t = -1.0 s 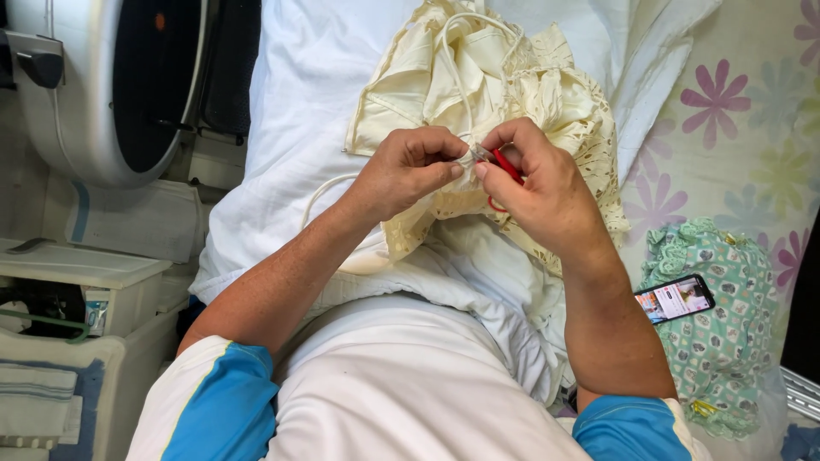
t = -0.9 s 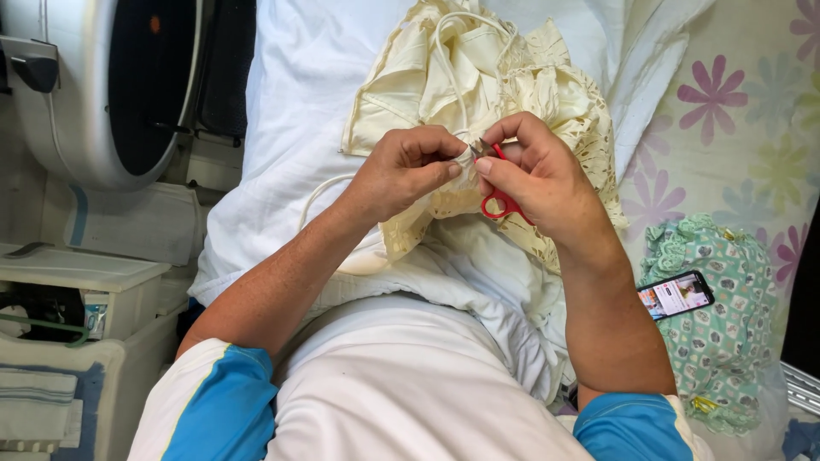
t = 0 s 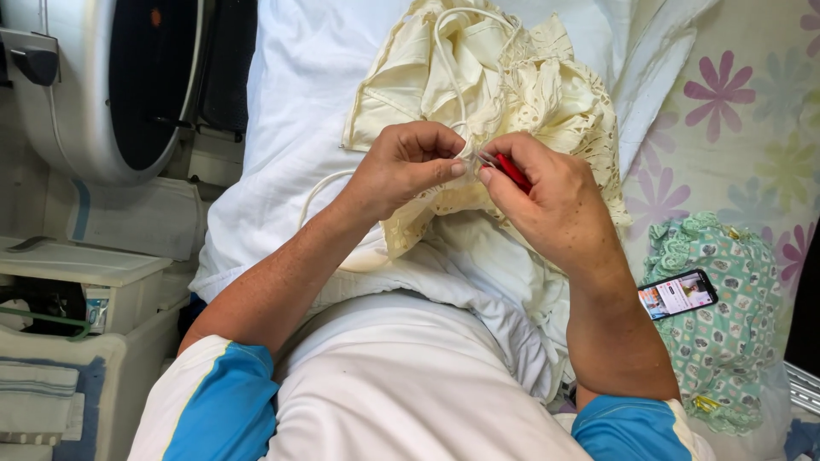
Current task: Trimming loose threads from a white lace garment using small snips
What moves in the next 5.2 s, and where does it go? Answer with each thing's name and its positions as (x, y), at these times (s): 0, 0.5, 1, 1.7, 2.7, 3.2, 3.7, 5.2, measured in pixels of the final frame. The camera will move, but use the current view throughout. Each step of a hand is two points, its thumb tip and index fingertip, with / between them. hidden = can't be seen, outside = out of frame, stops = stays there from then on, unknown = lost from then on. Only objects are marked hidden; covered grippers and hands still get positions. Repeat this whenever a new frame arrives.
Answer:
cream lace garment: (487, 105) (486, 106) (482, 106) (481, 106) (487, 106) (487, 104) (483, 104) (472, 98)
small red-handled scissors: (507, 170) (499, 167) (495, 164) (501, 166) (509, 161) (501, 160) (498, 160) (488, 171)
left hand: (466, 167)/(463, 159) (463, 166)/(461, 156) (460, 165)/(463, 153) (464, 162)/(461, 162) (455, 165)/(476, 154) (448, 167)/(472, 156) (443, 166)/(464, 150) (456, 148)/(452, 156)
right hand: (485, 172)/(486, 157) (483, 170)/(477, 155) (482, 169)/(481, 160) (482, 168)/(485, 152) (491, 165)/(491, 149) (481, 164)/(486, 153) (477, 167)/(483, 149) (475, 175)/(465, 147)

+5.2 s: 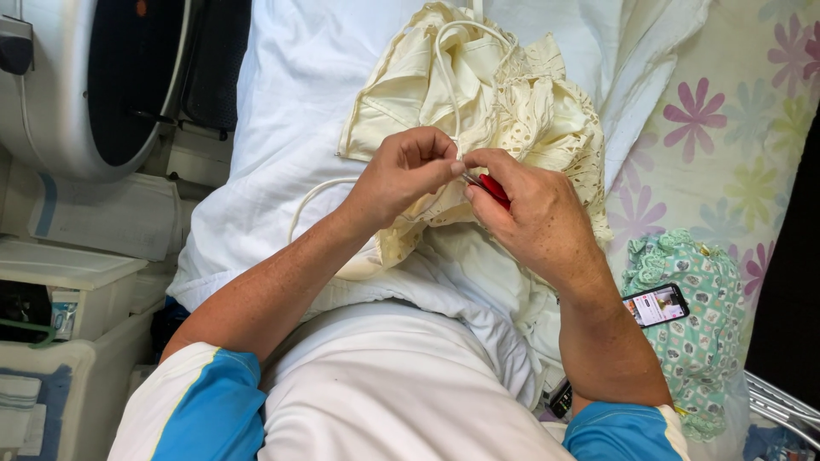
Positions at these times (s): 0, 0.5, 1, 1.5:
small red-handled scissors: (489, 188) (513, 153) (531, 175) (522, 184)
left hand: (458, 164)/(454, 171) (455, 162)/(469, 158) (473, 169)/(480, 170) (474, 173)/(480, 175)
right hand: (476, 191)/(467, 163) (491, 164)/(479, 141) (493, 177)/(489, 165) (488, 182)/(485, 180)

